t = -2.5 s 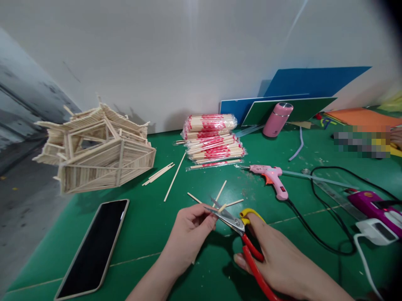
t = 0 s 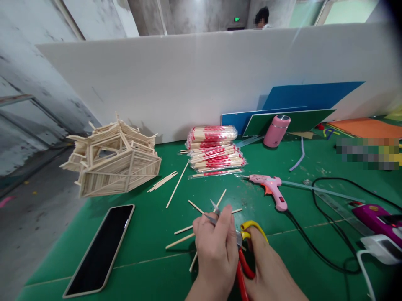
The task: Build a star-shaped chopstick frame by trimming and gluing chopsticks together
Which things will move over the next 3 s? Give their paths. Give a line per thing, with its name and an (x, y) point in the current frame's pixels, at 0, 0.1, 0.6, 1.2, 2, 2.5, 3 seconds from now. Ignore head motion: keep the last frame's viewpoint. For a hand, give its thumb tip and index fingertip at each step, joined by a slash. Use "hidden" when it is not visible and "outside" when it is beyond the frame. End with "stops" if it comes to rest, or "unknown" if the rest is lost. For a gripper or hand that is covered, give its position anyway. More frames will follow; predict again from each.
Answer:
left hand: (227, 224)/(230, 207) (227, 224)/(230, 207) (227, 224)/(230, 209) (227, 223)/(230, 211) (232, 227)/(235, 214) (233, 227)/(235, 216) (233, 225)/(237, 211)
right hand: (239, 261)/(239, 235) (240, 260)/(240, 238) (240, 262)/(240, 243) (240, 265)/(239, 245) (242, 268)/(241, 249) (242, 262)/(243, 243) (240, 259)/(241, 239)

